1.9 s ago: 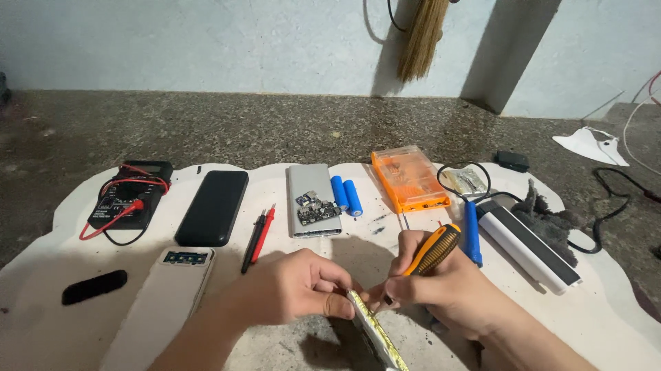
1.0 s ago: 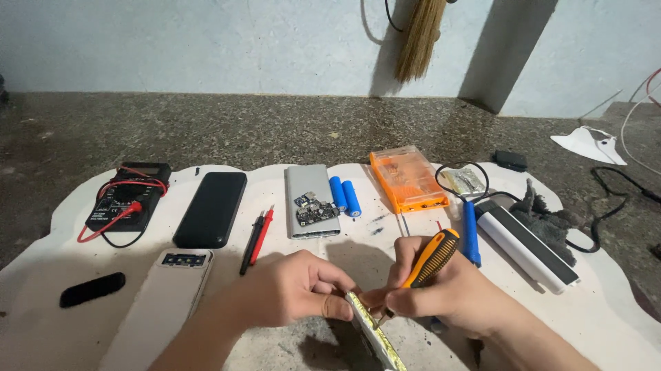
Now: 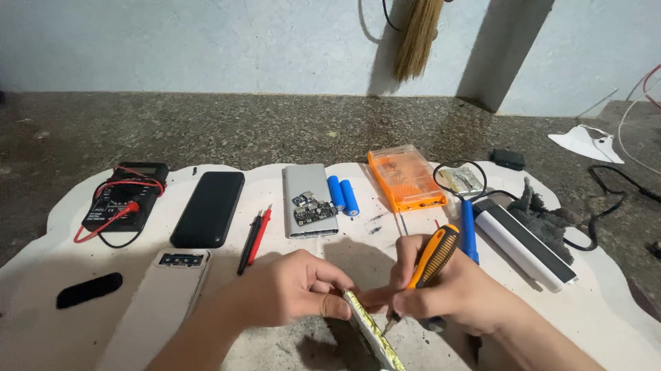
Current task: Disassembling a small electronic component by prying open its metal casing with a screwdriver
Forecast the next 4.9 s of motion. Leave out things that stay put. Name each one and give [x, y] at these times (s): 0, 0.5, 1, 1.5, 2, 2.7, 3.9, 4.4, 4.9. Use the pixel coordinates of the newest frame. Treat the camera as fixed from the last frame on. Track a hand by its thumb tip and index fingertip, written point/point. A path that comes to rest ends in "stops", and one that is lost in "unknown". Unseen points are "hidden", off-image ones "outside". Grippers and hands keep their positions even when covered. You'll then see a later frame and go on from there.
orange and black screwdriver: [426, 268] [424, 272] [427, 271] [429, 273] [432, 275] [429, 282] [427, 315] [429, 311] [419, 300]
silver foil battery cell with yellow edge: [372, 334] [370, 335] [372, 334] [371, 334] [371, 334] [369, 334] [355, 350] stops
left hand: [351, 314]/[356, 308] [351, 315]/[359, 308] [352, 313]/[362, 304] [350, 313]/[361, 305] [350, 313]/[357, 305] [350, 316]/[359, 308] [334, 352]/[348, 322] [335, 353]/[346, 322] [338, 350]/[340, 323]
right hand: [393, 307]/[411, 281] [390, 312]/[408, 289] [393, 312]/[411, 293] [395, 316]/[412, 294] [397, 317]/[413, 295] [395, 327]/[413, 305] [390, 368]/[406, 346] [396, 366]/[414, 342] [381, 348]/[397, 324]

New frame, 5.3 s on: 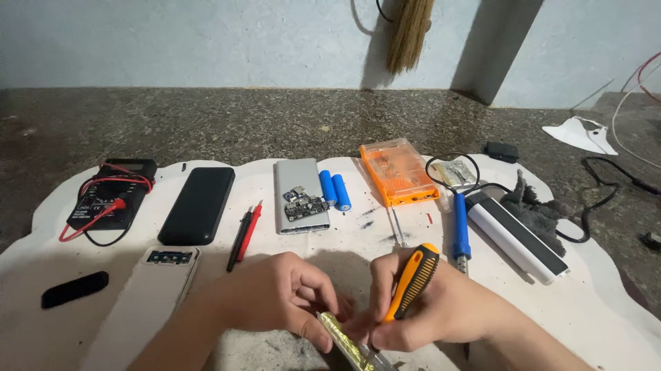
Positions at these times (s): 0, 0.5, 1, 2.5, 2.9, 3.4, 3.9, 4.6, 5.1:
orange and black screwdriver: [407, 293] [403, 285] [400, 279] [395, 266] [394, 272] [393, 267] [389, 257] [395, 267] [398, 263]
left hand: [328, 348]/[334, 318] [326, 349]/[334, 317] [326, 349]/[330, 313] [330, 348]/[347, 318] [330, 346]/[345, 322] [333, 342]/[349, 318] [340, 339]/[356, 315] [339, 337]/[345, 319] [339, 337]/[351, 316]
right hand: [372, 342]/[385, 316] [368, 329]/[382, 308] [365, 324]/[380, 303] [358, 302]/[374, 287] [358, 311]/[370, 291] [358, 303]/[373, 289] [350, 284]/[362, 278] [360, 305]/[375, 286] [364, 295]/[374, 281]

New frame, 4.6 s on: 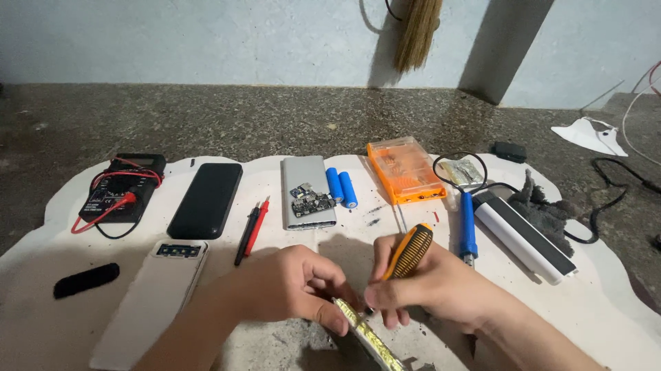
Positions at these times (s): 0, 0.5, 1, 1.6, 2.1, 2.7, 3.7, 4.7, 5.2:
orange and black screwdriver: [402, 263] [405, 259] [408, 255] [413, 261] [411, 267] [413, 268] [412, 270] [411, 274] [415, 275]
right hand: [366, 300]/[382, 281] [370, 290]/[381, 277] [373, 289]/[387, 275] [389, 299]/[398, 274] [388, 310]/[395, 286] [391, 314]/[398, 287] [385, 313]/[394, 286] [383, 316]/[394, 293] [385, 321]/[400, 297]

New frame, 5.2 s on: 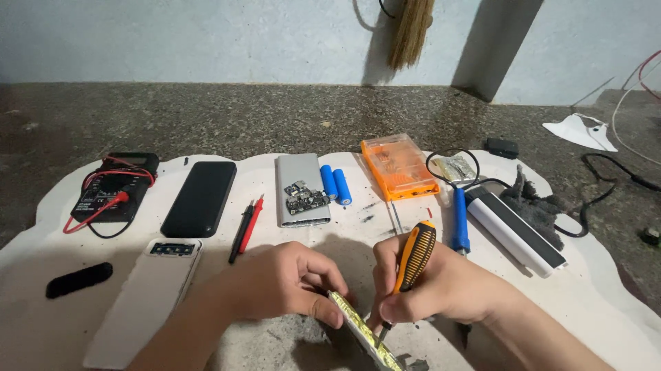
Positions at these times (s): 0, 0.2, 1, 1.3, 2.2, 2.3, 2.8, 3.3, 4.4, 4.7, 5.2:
orange and black screwdriver: [409, 270] [411, 266] [411, 270] [413, 271] [418, 280] [415, 276] [417, 275] [438, 215] [444, 282] [441, 296] [439, 299]
silver foil battery cell with yellow edge: [362, 334] [363, 333] [362, 334] [362, 336] [363, 335] [362, 336] [365, 334] [346, 315] [350, 348] stops
left hand: [339, 325]/[346, 303] [341, 322]/[347, 302] [341, 324]/[345, 305] [340, 326]/[344, 303] [341, 324]/[348, 305] [340, 323]/[351, 303] [342, 323]/[351, 303] [338, 289]/[340, 279] outside/[390, 366] outside/[384, 357] outside
right hand: [380, 316]/[394, 292] [381, 310]/[396, 286] [380, 316]/[394, 291] [383, 317]/[396, 291] [393, 330]/[404, 303] [389, 325]/[403, 299] [395, 326]/[406, 297] [409, 227]/[421, 226] [431, 335]/[424, 302] [422, 355]/[419, 318] [417, 353]/[416, 324]

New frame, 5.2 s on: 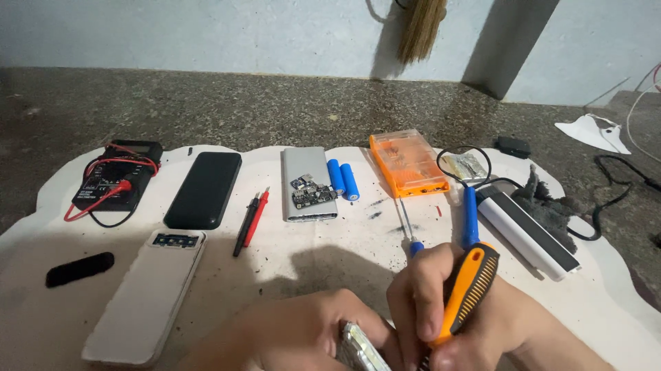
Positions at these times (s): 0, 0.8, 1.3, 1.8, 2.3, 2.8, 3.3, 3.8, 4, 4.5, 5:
orange and black screwdriver: [459, 306] [458, 304] [472, 310] [483, 287] [471, 263] [456, 285] [461, 334] [465, 307] [466, 305] [407, 331] [406, 331]
silver foil battery cell with yellow edge: [362, 352] [365, 353] [369, 351] [371, 333] [360, 314] [362, 334] [348, 365] [352, 362] [347, 368] [340, 368] [339, 369]
left hand: outside outside outside/[392, 346] [397, 361]/[410, 348] [386, 326]/[396, 309] [390, 367]/[398, 350] outside outside outside outside outside
right hand: [436, 363]/[433, 331] [440, 364]/[434, 329] outside/[450, 337] [463, 340]/[451, 304] [445, 293]/[439, 277] [445, 322]/[432, 307] outside [458, 363]/[426, 346] [451, 346]/[447, 307] [396, 357]/[398, 305] [399, 345]/[403, 296]

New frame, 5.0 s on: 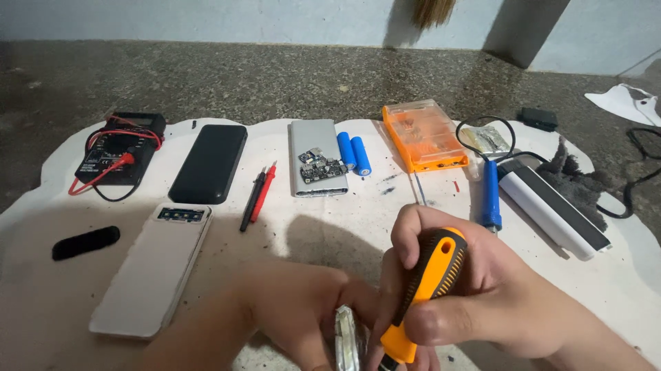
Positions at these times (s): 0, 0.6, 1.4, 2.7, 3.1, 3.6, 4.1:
orange and black screwdriver: [419, 304] [421, 301] hidden [440, 164] [475, 191] [490, 274] [429, 201]
silver foil battery cell with yellow edge: [347, 342] [362, 343] [368, 340] [346, 232] [351, 236] [353, 234] [347, 239]
left hand: outside/[383, 359] outside/[380, 365] outside [370, 241]/[373, 226] [381, 254]/[394, 233] [383, 252]/[389, 234] [374, 262]/[382, 240]
right hand: [412, 318]/[416, 268] [411, 323]/[411, 273] [485, 324]/outside [421, 173]/[418, 146] [452, 202]/[455, 183] [444, 275]/[441, 264] [424, 201]/[418, 198]

